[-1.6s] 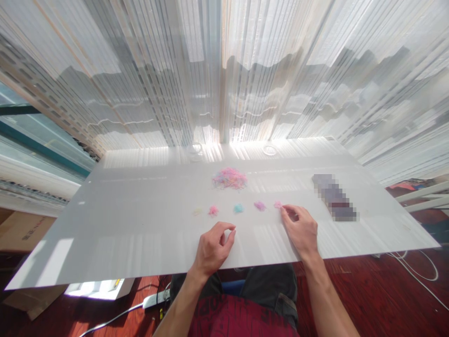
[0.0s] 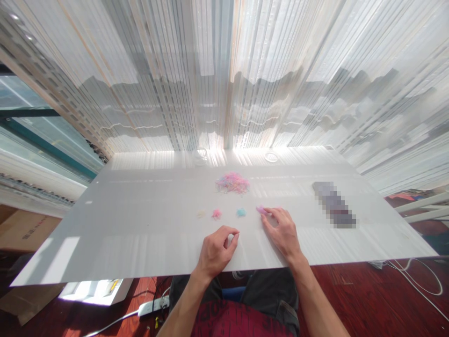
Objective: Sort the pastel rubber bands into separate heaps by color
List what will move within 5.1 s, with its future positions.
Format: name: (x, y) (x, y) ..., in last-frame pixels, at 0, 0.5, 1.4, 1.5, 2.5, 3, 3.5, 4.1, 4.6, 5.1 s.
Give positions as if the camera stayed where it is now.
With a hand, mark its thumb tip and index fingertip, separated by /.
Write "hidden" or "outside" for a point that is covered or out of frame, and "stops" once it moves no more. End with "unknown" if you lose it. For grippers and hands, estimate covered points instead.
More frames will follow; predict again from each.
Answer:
small clump of mixed pastel rubber bands: hidden hidden hidden hidden hidden hidden hidden (224, 175) (242, 211) (241, 233)
left hand: (235, 236)/(238, 236) (235, 236)/(238, 236) (234, 233)/(236, 232) (234, 232)/(236, 231) (231, 226)/(234, 225) (236, 185)/(236, 178) (228, 175)/(231, 177) (227, 175)/(227, 177) (245, 212)/(246, 213) (242, 237)/(247, 231)
right hand: (264, 215)/(261, 210) (263, 215)/(260, 208) (261, 215)/(259, 206) (264, 214)/(261, 206) (262, 223)/(258, 227) (273, 215)/(270, 219) (272, 212)/(269, 216) (271, 211)/(268, 215) (269, 213)/(266, 216) (267, 214)/(264, 217)

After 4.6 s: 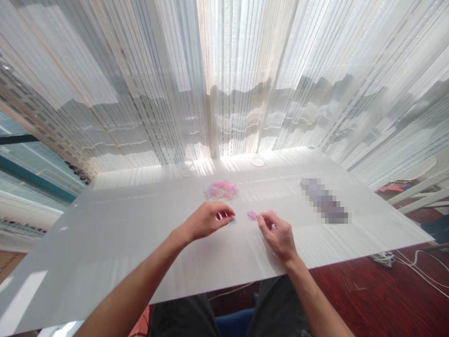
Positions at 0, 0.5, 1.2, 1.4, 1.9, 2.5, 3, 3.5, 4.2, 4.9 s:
small clump of mixed pastel rubber bands: (230, 217) (232, 243) stops
left hand: (233, 218)/(235, 219) (233, 246)/(239, 240) (227, 245)/(229, 236) (226, 244)/(229, 242) (228, 249)/(230, 244) (226, 248)/(230, 247) (225, 246)/(228, 248) (225, 247)/(228, 241) (225, 246)/(227, 247) (225, 247)/(228, 247)
right hand: (258, 216)/(257, 221) (257, 218)/(255, 221) (237, 243)/(232, 237) (237, 243)/(234, 243) stops

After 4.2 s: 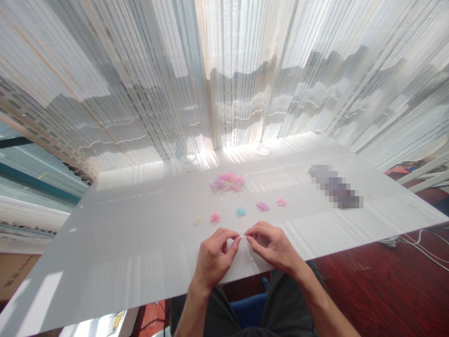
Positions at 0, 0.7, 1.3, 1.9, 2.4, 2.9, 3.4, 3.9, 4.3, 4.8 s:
right hand: (248, 238)/(245, 239) (248, 237)/(245, 238) (248, 237)/(246, 239) (248, 237)/(245, 239) (253, 224)/(250, 226) (245, 209)/(242, 212) (253, 228)/(246, 229) (247, 236)/(243, 235) stops

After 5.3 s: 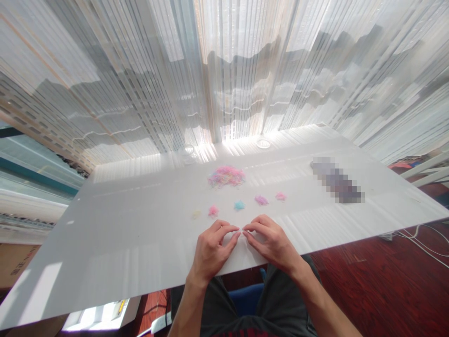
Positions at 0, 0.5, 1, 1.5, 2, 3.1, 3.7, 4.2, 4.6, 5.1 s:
left hand: (237, 233)/(239, 230) (236, 233)/(238, 231) (236, 234)/(238, 233) (236, 234)/(238, 233) (237, 234)/(239, 233) (234, 208)/(237, 200) (233, 206)/(234, 205) (233, 205)/(235, 207) (233, 204)/(235, 205) (236, 209)/(237, 205)
right hand: (246, 232)/(243, 232) (246, 232)/(243, 233) (246, 232)/(243, 232) (246, 233)/(243, 233) (247, 233)/(245, 233) (259, 217)/(256, 217) (248, 200)/(246, 202) (247, 204)/(246, 206) stops

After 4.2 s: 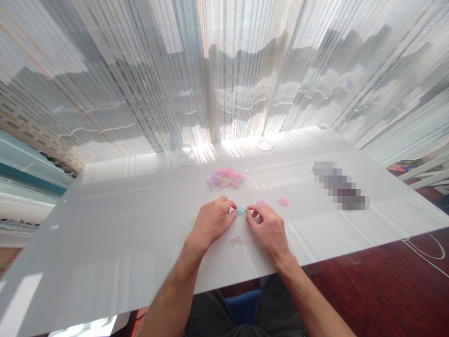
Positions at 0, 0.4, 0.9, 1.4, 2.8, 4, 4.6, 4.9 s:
left hand: (232, 210)/(234, 211) (232, 209)/(234, 210) (236, 214)/(237, 210) (234, 213)/(236, 208) (229, 242)/(233, 239) (233, 246)/(236, 242) stops
right hand: (248, 209)/(246, 211) (249, 208)/(246, 209) (247, 211)/(243, 210) (250, 213)/(244, 208) (243, 238)/(242, 241) (245, 243)/(241, 240) (246, 243)/(242, 244) (245, 243)/(241, 244)

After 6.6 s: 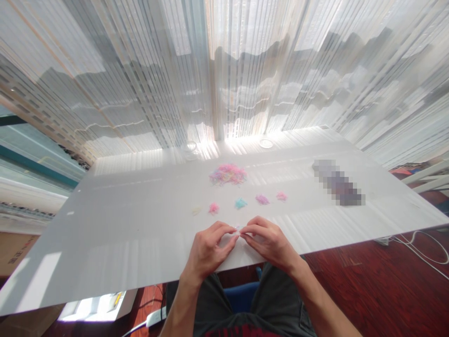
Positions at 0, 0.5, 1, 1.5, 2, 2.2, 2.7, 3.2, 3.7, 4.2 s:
left hand: (235, 236)/(237, 233) (234, 235)/(237, 235) (234, 235)/(237, 233) (233, 234)/(236, 234) (219, 221)/(222, 219) (207, 211)/(208, 209) (210, 211)/(210, 209) (211, 212)/(211, 209) (225, 226)/(227, 224) (232, 230)/(235, 230)
right hand: (243, 233)/(239, 234) (245, 233)/(241, 233) (245, 231)/(244, 234) (245, 231)/(244, 234) (246, 233)/(243, 229) (246, 233)/(243, 233) (246, 233)/(244, 235) (246, 231)/(244, 234) (251, 226)/(244, 227) (243, 232)/(241, 228)

